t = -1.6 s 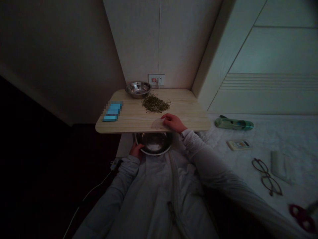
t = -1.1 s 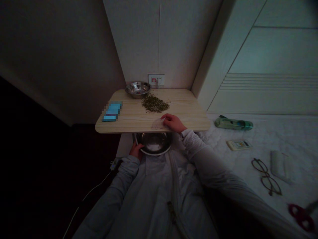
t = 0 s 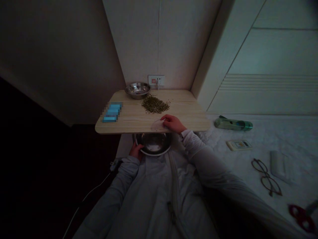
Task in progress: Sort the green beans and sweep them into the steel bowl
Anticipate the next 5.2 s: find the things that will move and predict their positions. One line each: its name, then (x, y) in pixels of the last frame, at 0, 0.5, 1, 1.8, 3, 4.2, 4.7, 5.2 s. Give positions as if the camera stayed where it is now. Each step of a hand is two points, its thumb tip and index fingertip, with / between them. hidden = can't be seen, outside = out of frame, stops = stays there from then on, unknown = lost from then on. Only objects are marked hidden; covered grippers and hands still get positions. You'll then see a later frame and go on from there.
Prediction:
clear plastic scraper: (158, 125) (158, 126) (158, 126) (158, 126) (154, 123) (168, 117) (174, 112) (175, 106)
right hand: (164, 123)/(160, 121) (164, 124)/(160, 121) (164, 124)/(161, 122) (164, 124)/(160, 122) (159, 121)/(160, 119) (171, 116)/(174, 115) (178, 111)/(180, 111) (179, 109)/(179, 108)

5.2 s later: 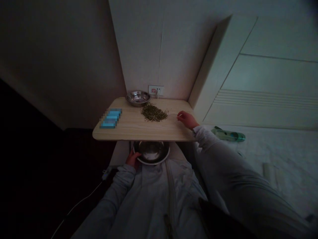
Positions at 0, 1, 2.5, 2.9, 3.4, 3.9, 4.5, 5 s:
clear plastic scraper: (173, 116) (172, 117) (165, 115) (163, 117) (161, 121) (159, 125) (166, 123) (168, 127)
right hand: (177, 118)/(177, 118) (178, 119)/(177, 120) (169, 117)/(166, 116) (167, 118)/(165, 118) (167, 123)/(163, 121) (165, 126)/(162, 125) (172, 125)/(169, 122) (175, 128)/(172, 126)

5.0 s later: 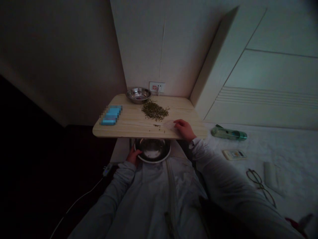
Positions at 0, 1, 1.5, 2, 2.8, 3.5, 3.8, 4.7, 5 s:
clear plastic scraper: (169, 124) (169, 128) (163, 132) (163, 123) (165, 125) (162, 126) (161, 128) (158, 131) (162, 124)
large steel bowl: (153, 149) (157, 151) (160, 152) (157, 151) stops
left hand: (143, 152)/(140, 141) (146, 152)/(145, 144) (148, 152)/(149, 145) (146, 152)/(146, 142) (146, 152)/(146, 143) (145, 151)/(145, 143) (146, 151)/(145, 142) (146, 149)/(145, 146) (145, 149)/(145, 146)
right hand: (176, 126)/(173, 124) (175, 129)/(173, 127) (170, 133)/(168, 131) (170, 122)/(167, 122) (170, 123)/(166, 123) (169, 124)/(165, 124) (168, 125)/(165, 124) (165, 131)/(161, 129) (168, 125)/(165, 122)

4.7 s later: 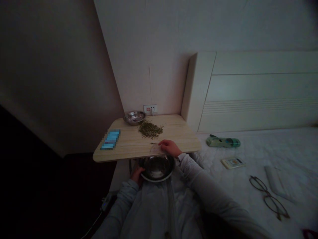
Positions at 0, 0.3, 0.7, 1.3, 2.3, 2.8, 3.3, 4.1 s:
clear plastic scraper: (155, 149) (158, 141) (157, 138) (158, 139) stops
right hand: (162, 147)/(158, 146) (164, 141)/(161, 139) (163, 138)/(159, 135) (163, 139)/(162, 136) (163, 139)/(162, 136) stops

